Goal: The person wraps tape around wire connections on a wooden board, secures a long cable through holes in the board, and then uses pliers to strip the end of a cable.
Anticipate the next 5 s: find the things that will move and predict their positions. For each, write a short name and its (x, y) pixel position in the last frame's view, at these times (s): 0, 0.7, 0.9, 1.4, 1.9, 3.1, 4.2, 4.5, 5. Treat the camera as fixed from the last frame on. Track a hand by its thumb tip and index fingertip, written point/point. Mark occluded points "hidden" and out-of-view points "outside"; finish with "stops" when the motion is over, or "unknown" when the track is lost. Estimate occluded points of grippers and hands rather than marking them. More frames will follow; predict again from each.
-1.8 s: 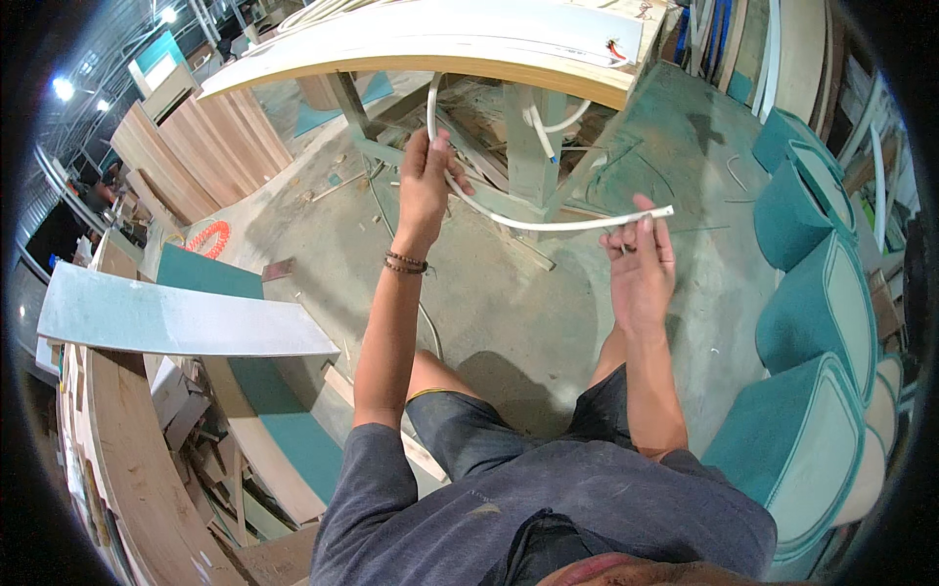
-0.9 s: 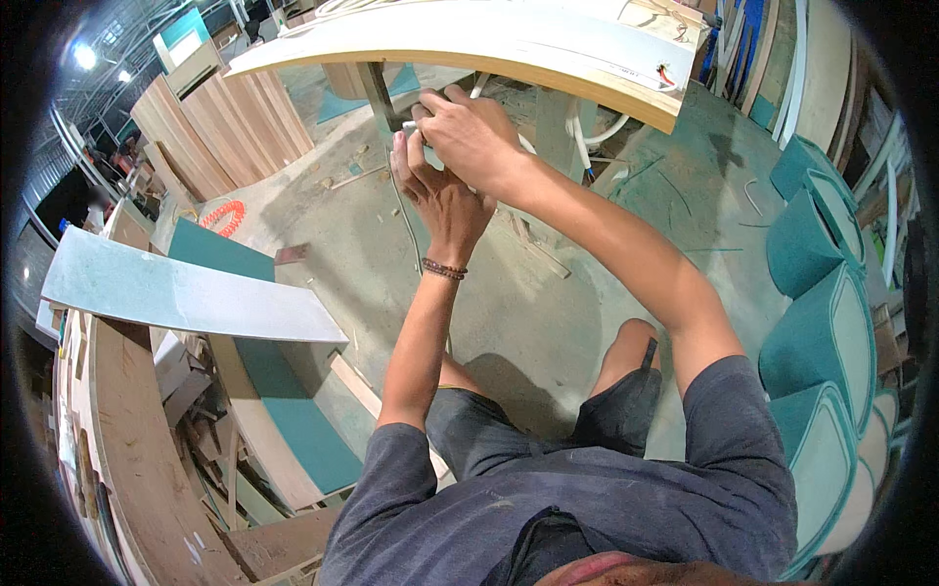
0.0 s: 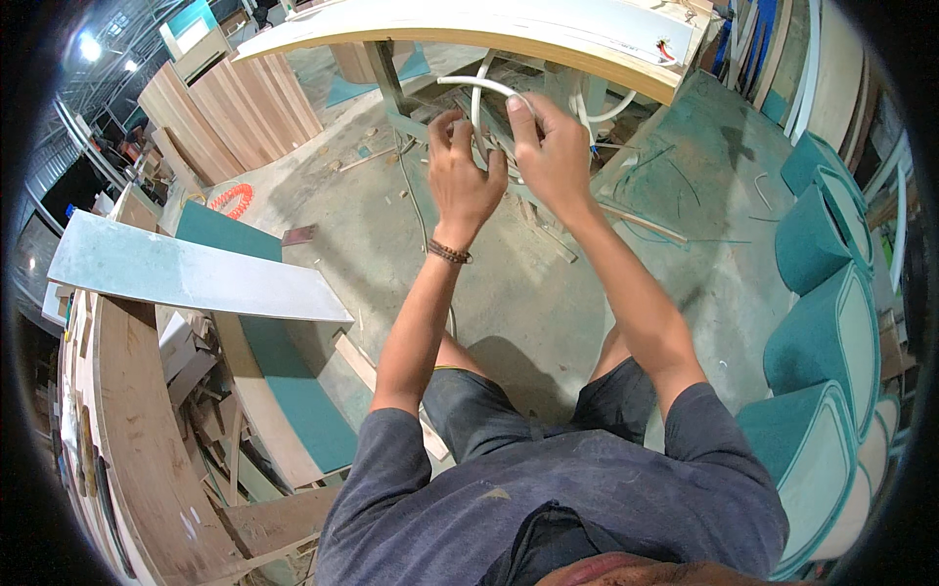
white cable: (484, 85) (473, 82) (470, 87) (498, 216) (468, 238) (415, 133) (406, 133) (411, 141) (418, 138)
white cable: (610, 113) (610, 113) (610, 113) (610, 113) (610, 113) (624, 114) (627, 77) (622, 84) (636, 108)
left hand: (493, 151)/(479, 128) (500, 119)/(484, 96) (478, 130)/(468, 112) (469, 136)/(466, 132) (471, 138)/(464, 125) (581, 107)/(581, 98) (580, 126)/(573, 122) (567, 121)/(563, 124) (552, 91)/(558, 91)
right hand: (517, 107)/(516, 110) (495, 96)/(499, 89) (507, 103)/(518, 105) (619, 194)/(596, 219) (536, 261)/(549, 289) (606, 141)/(606, 135) (603, 120)/(603, 121) (585, 125)/(583, 109) (583, 150)/(588, 140)

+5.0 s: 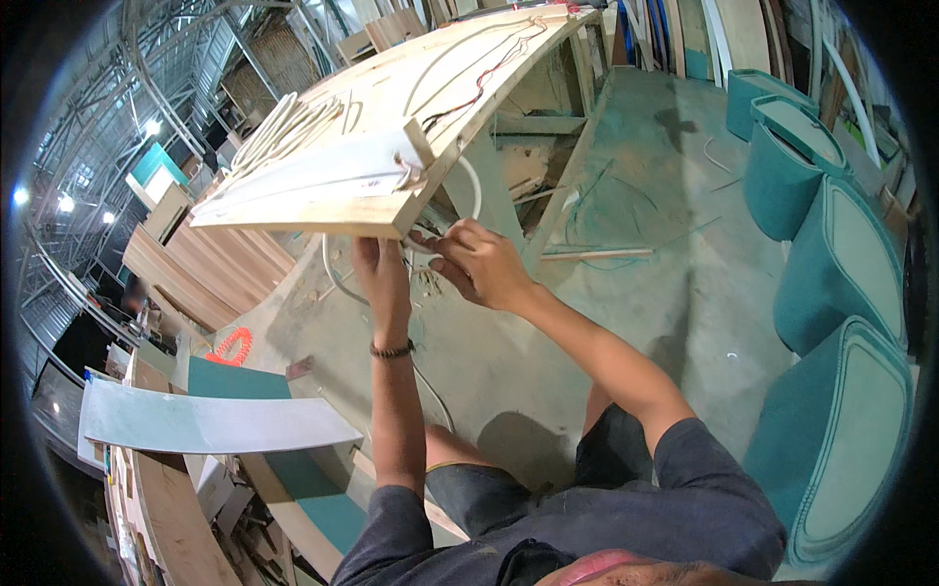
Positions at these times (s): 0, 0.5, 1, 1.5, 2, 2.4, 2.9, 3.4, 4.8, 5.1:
white cable: (336, 281) (374, 299) stops
white cable: (475, 190) (453, 190) (499, 263) (487, 260) (468, 258) (471, 338) (375, 311) (363, 338) (476, 264) (374, 263)
orange-handled pliers: hidden hidden hidden hidden hidden hidden hidden hidden outside (652, 63)
left hand: (385, 223)/(396, 216) (439, 273)/(430, 267) (512, 386)/(502, 400) (492, 390)/(506, 411) (490, 353)/(494, 365) (469, 344)/(479, 344) (411, 330)/(414, 324) (408, 351)/(390, 354) (534, 399)/(533, 403) (504, 375)/(510, 384)
right hand: (442, 258)/(442, 246) (468, 264)/(455, 249) (517, 261)/(480, 281) (489, 277)/(486, 300) (444, 268)/(458, 290) (428, 275)/(436, 287) (562, 81)/(566, 68) (546, 54)/(541, 39) outside (640, 70)/(629, 69)

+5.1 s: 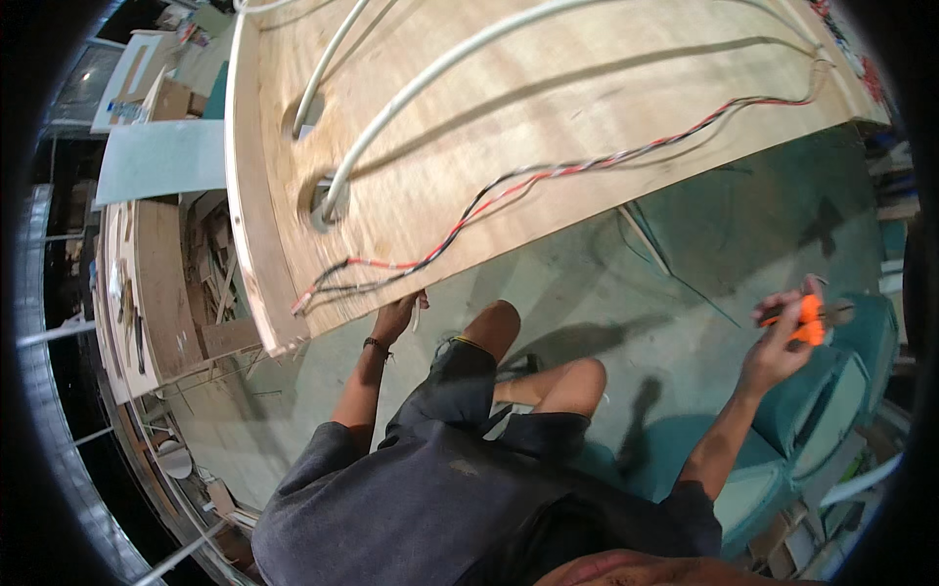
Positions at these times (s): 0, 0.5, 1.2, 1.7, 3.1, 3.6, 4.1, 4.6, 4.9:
white cable: (403, 97) (378, 251) (368, 298) (368, 300) (366, 304) (366, 306) (368, 306) (380, 297) (384, 302)
orange-handled pliers: (807, 318) (458, 268) (408, 312) (407, 308) (400, 316) (399, 318) (401, 316) (408, 307) (404, 320)
left hand: (420, 289)/(425, 290) (379, 285)/(392, 284) (363, 321)/(380, 316) (361, 322)/(380, 316) (358, 329)/(377, 321) (357, 331)/(376, 323) (358, 329)/(377, 326) (365, 318)/(365, 314) (356, 322)/(358, 319)
right hand: (793, 297)/(798, 272) (458, 280)/(457, 259) (406, 320)/(396, 300) (404, 319)/(399, 296) (404, 322)/(385, 299) (401, 322)/(380, 304) (401, 322)/(389, 307) (407, 315)/(402, 298) (404, 340)/(400, 318)

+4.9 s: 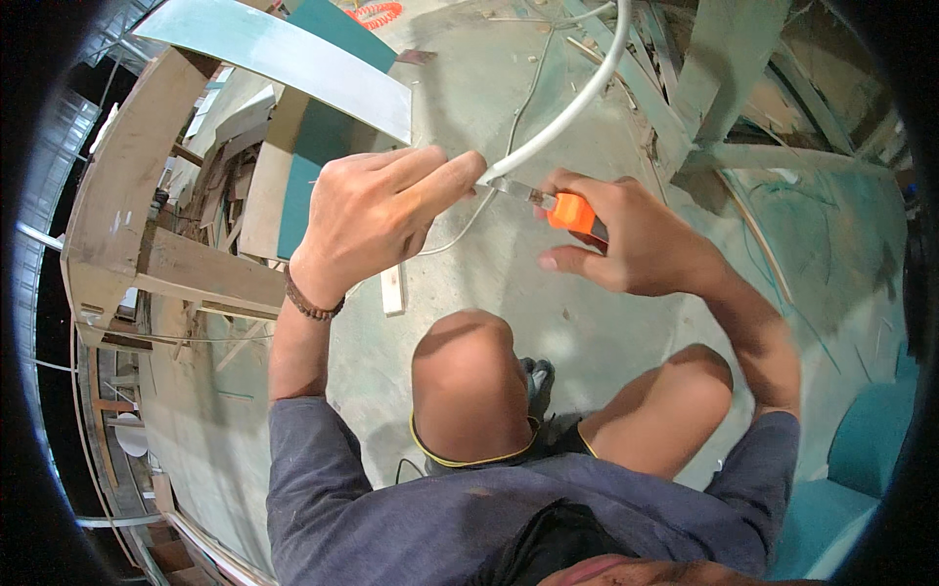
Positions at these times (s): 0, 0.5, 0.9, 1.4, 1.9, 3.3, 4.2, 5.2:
white cable: (546, 135) (518, 106) (497, 94) (514, 90) (540, 96) (578, 137) (581, 144) (556, 124)
orange-handled pliers: (565, 209) (561, 242) (529, 187) (529, 186) (552, 185) (630, 196) (632, 197) (596, 177)
left hand: (446, 191)/(462, 169) (430, 164)/(437, 138) (418, 155)/(423, 143) (438, 157)/(460, 151) (470, 156)/(484, 156) (571, 198)/(593, 195) (561, 200)/(582, 203) (552, 181)/(562, 169)
right hand: (549, 264)/(551, 210) (559, 262)/(552, 225) (514, 205)/(509, 148) (523, 192)/(512, 123) (551, 203)/(536, 155) (650, 211)/(630, 183) (647, 222)/(635, 192) (635, 185)/(620, 170)

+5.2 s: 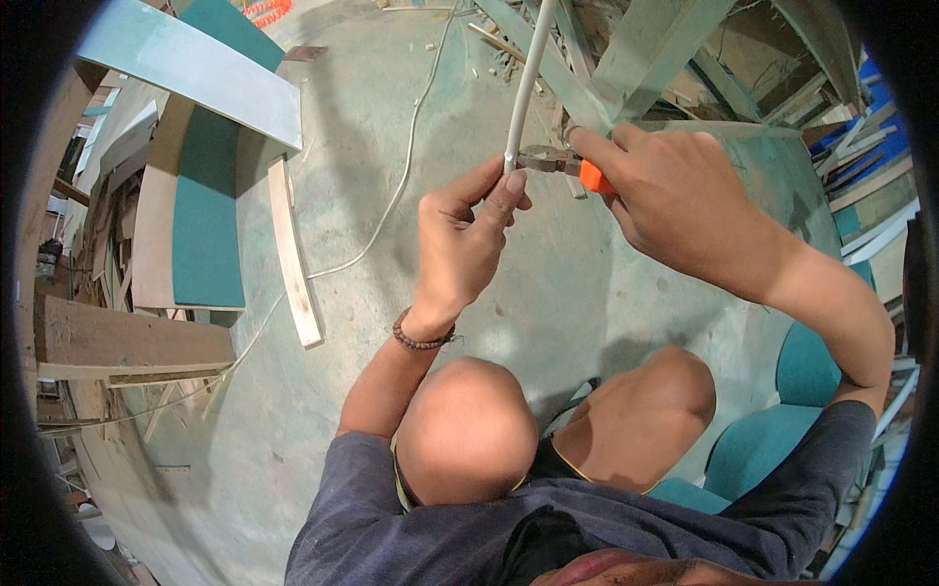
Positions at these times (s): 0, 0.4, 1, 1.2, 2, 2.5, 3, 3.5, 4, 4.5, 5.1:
white cable: (519, 110) (516, 112) (521, 120) (527, 135) (496, 138) (563, 213) (636, 140) (635, 118) (665, 2) (690, 100) (710, 74)
orange-handled pliers: (587, 173) (574, 175) (565, 285) (557, 318) stops
short white cable sheath piece: hidden hidden hidden hidden hidden hidden hidden hidden hidden (435, 277) (255, 344)
left hand: (520, 177)/(523, 162) (511, 179)/(503, 160) (491, 193)/(505, 186) (486, 214)/(495, 203) (442, 151)/(460, 168) (531, 248)/(519, 254) (546, 136)/(574, 195) (633, 156)/(571, 74) (618, 76)/(540, 100) (452, 304)/(386, 296) (254, 345)/(249, 352)
right hand: (621, 179)/(605, 163) (603, 183)/(592, 168) (565, 300)/(564, 286) (545, 274)/(539, 253) (506, 109)/(576, 120) (555, 130)/(620, 134) (667, 82)/(631, 110) (669, 61)/(614, 101) (586, 64)/(581, 90) (552, 277)/(622, 222) (587, 203)/(640, 171)

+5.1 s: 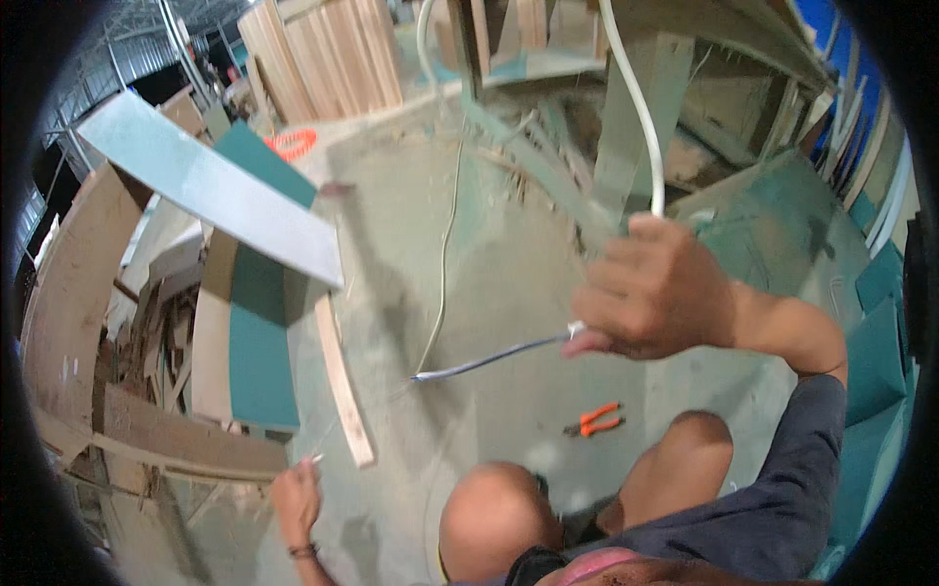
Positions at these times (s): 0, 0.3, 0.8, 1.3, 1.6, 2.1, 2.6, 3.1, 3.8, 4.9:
white cable: (656, 198) (548, 305) (577, 258) (595, 264) (574, 288) (567, 309) (564, 301) (577, 284) (576, 276) (592, 296)
short white cable sheath piece: (315, 459) (520, 408) stops
left hand: (316, 459)/(311, 464) (413, 400)/(398, 356) (538, 355)/(537, 347) (567, 354)/(564, 347) (548, 378)/(540, 373) (519, 399)/(513, 388) (473, 386)/(493, 364) (570, 363)/(559, 338) (570, 360)/(555, 338) (567, 353)/(556, 351)
right hand: (567, 347)/(609, 309) (549, 320)/(581, 289) (557, 367)/(555, 353) (552, 371)/(549, 367) (545, 383)/(552, 376) (572, 394)/(569, 383) (629, 334)/(631, 326) (565, 351)/(562, 345) (571, 336)/(565, 343) (652, 274)/(651, 268)

